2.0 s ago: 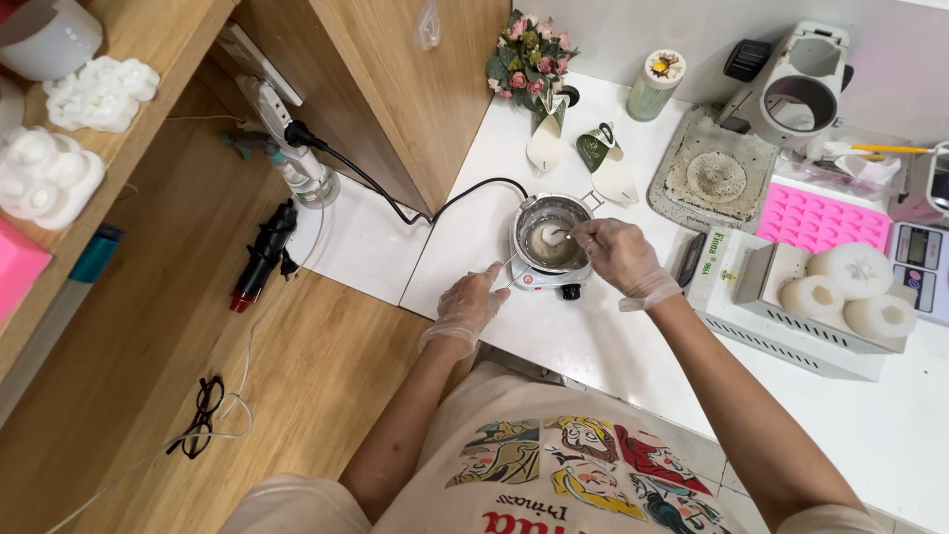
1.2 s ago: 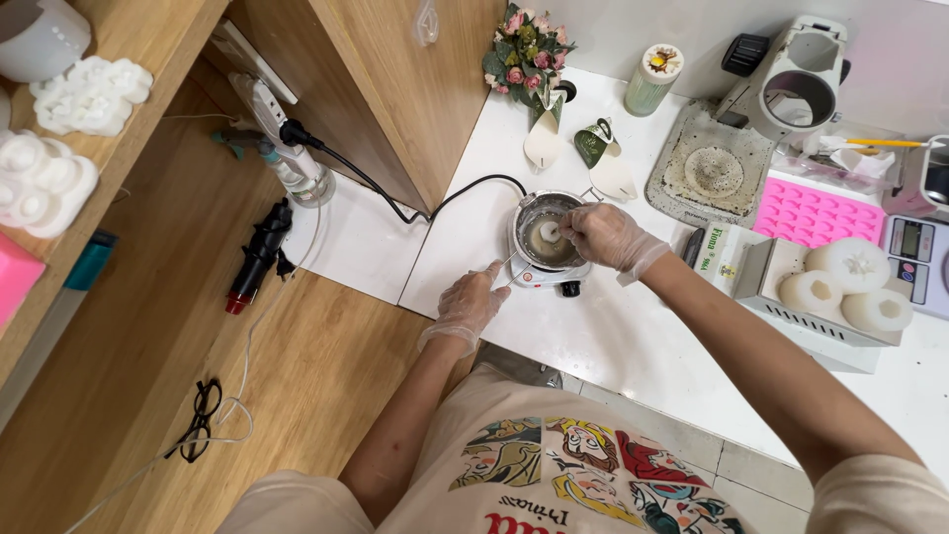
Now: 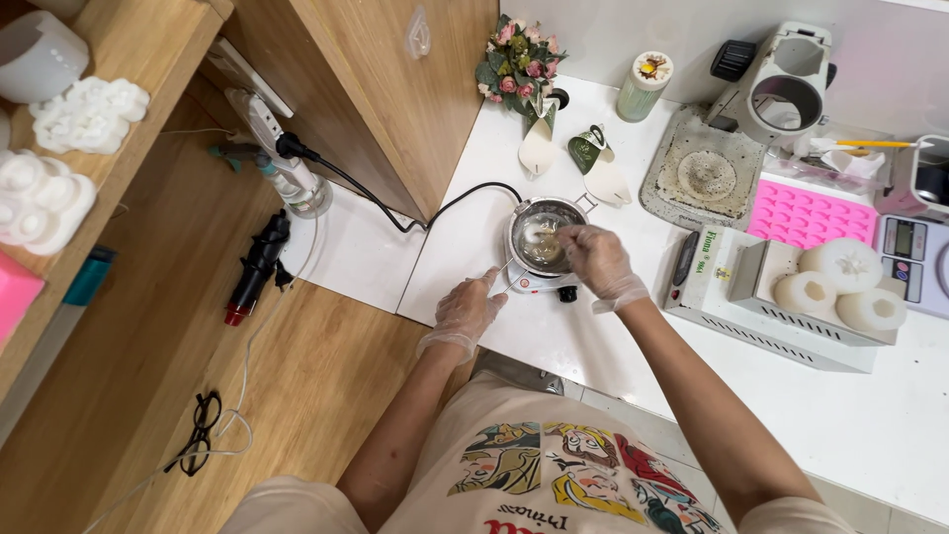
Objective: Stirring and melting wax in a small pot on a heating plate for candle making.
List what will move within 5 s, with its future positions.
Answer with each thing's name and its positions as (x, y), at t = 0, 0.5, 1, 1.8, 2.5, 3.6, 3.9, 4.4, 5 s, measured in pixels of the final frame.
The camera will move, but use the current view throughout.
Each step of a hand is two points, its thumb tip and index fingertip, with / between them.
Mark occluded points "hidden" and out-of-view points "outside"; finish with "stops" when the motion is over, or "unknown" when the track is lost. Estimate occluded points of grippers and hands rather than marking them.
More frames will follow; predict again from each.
small metal stirring spoon: (552, 236) (555, 246) (557, 248) (559, 240) (553, 249) (553, 261) (562, 257) (555, 269) (551, 253)
right hand: (562, 242)/(558, 237) (560, 257)/(556, 253) (563, 263)/(558, 254) (556, 255)/(559, 257) (545, 268)/(550, 277) (560, 279)/(560, 276) (566, 275)/(564, 271) (566, 297)/(559, 284) (553, 274)/(548, 260)

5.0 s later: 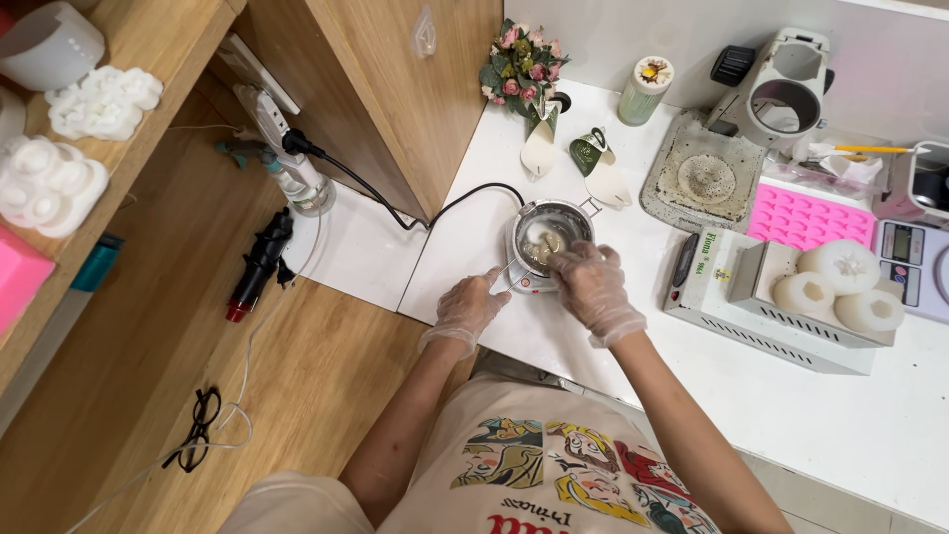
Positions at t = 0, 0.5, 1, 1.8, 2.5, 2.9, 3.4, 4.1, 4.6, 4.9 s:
small metal stirring spoon: (550, 252) (555, 248) (565, 255) (559, 262) (578, 253) (564, 246) (556, 255) (560, 245) (550, 244) (549, 245)
right hand: (552, 274)/(548, 260) (560, 271)/(557, 263) (567, 265)/(570, 271) (567, 270)/(568, 272) (608, 248)/(597, 251) (598, 247)/(584, 248) (575, 265)/(570, 259) (573, 255)/(572, 253) (570, 250)/(564, 245) (566, 252)/(556, 247)

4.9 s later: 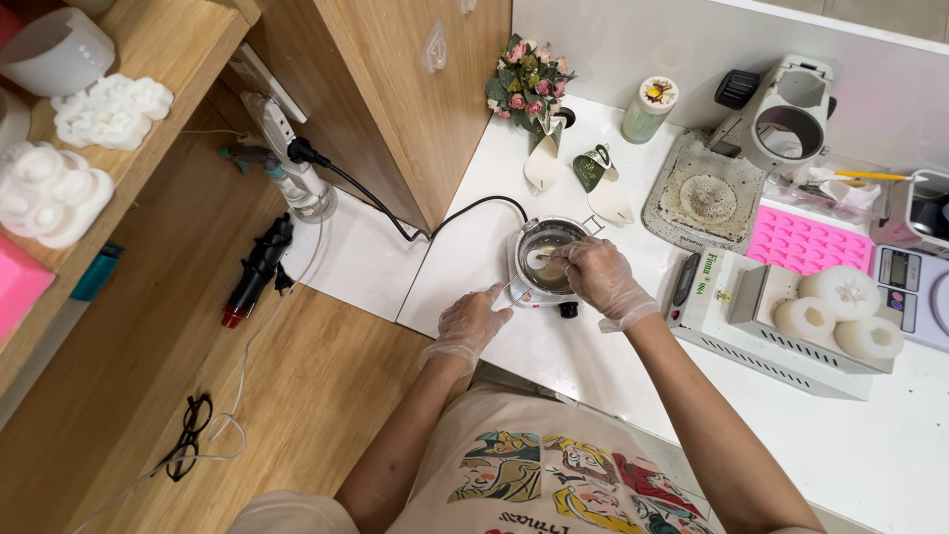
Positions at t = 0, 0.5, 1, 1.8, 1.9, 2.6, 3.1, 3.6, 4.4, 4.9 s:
small metal stirring spoon: (549, 257) (543, 256) (543, 254) (544, 257) (545, 255) (553, 247) (573, 266) (569, 269) stops
right hand: (565, 264)/(556, 259) (556, 258)/(547, 252) (553, 259)/(545, 252) (550, 258)/(549, 255) (555, 257)/(548, 253) (572, 252)/(565, 248) (605, 274)/(595, 271) (591, 277)/(588, 272) (586, 275)/(577, 268) (587, 278)/(582, 273)

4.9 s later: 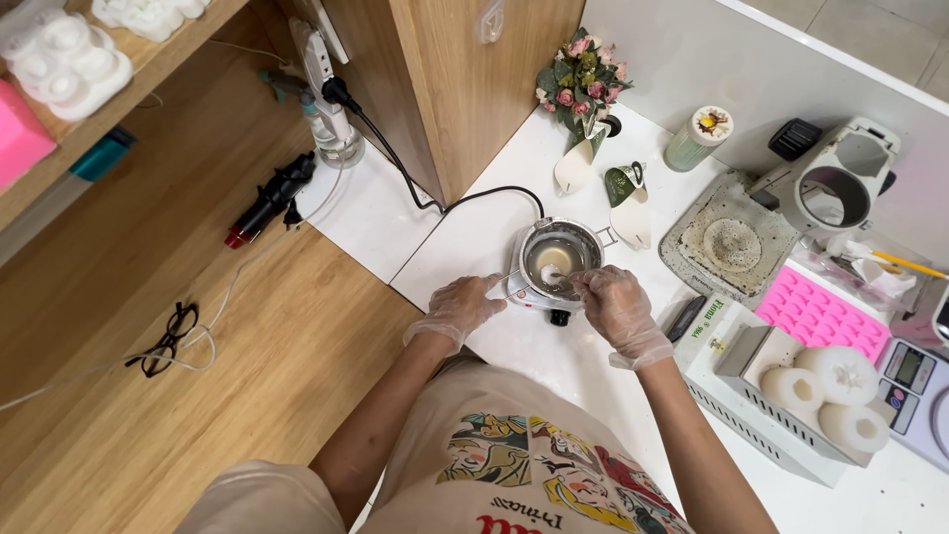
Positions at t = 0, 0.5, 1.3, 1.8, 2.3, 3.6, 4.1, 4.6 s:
right hand: (579, 288)/(576, 282) (577, 283)/(580, 284) (567, 280)/(565, 274) (568, 278)/(570, 274) (577, 274)/(576, 267) (563, 273)/(563, 271) stops

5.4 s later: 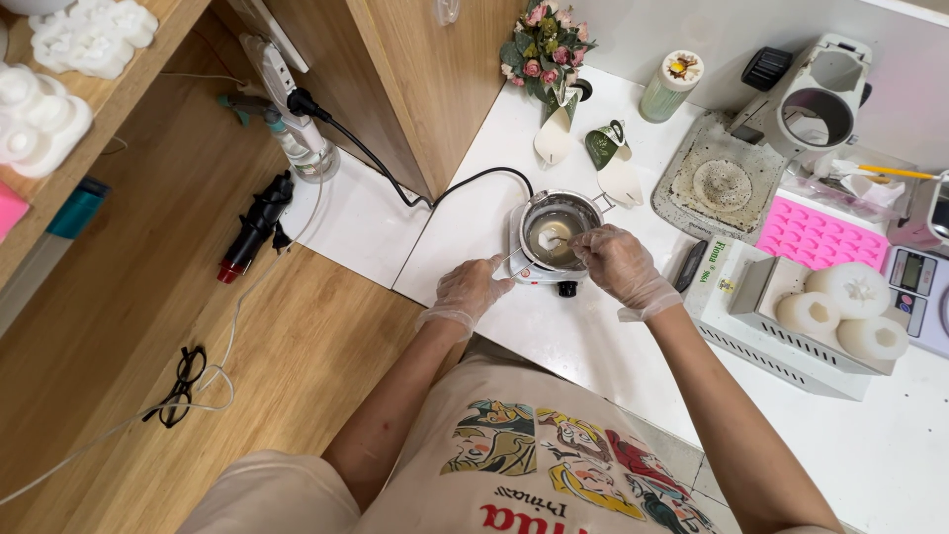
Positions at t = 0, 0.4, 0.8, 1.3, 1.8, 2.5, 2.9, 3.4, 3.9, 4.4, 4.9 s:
small metal stirring spoon: (560, 240) (559, 243) (561, 244) (555, 232) (548, 230) (583, 236) (597, 242) (597, 245) (603, 244) (602, 239) (579, 242)
left hand: (510, 285)/(496, 259) (511, 285)/(497, 259) (509, 284)/(495, 257) (508, 284)/(495, 257) (510, 285)/(497, 257) (513, 284)/(499, 255) (509, 274)/(487, 251) (549, 249)/(533, 232) (555, 237)/(550, 237) (531, 236)/(531, 232) (540, 234)/(541, 220)
right hand: (576, 248)/(574, 245) (573, 251)/(567, 247) (578, 257)/(562, 250) (572, 247)/(558, 242) (562, 226)/(556, 225) (610, 226)/(602, 229) (632, 248)/(620, 245) (635, 254)/(623, 250) (637, 250)/(624, 246) (629, 241)/(621, 238) (595, 235)/(588, 240)

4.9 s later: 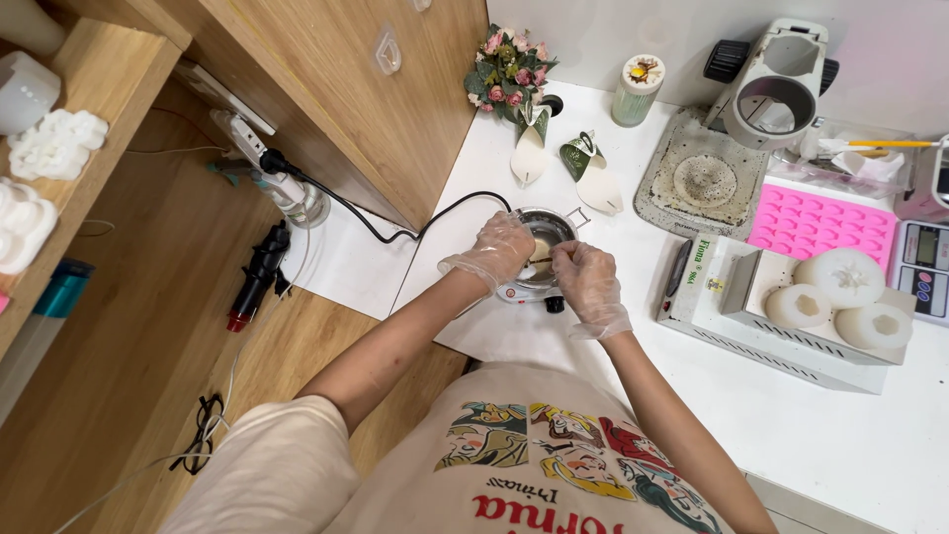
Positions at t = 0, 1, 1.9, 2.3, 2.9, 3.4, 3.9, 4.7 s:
right hand: (557, 252)/(553, 256) (580, 252)/(575, 251) (554, 255)/(552, 254) (545, 271)/(541, 267) (549, 272)/(543, 266) (543, 272)/(540, 267) (559, 261)/(559, 255) (576, 259)/(573, 250)

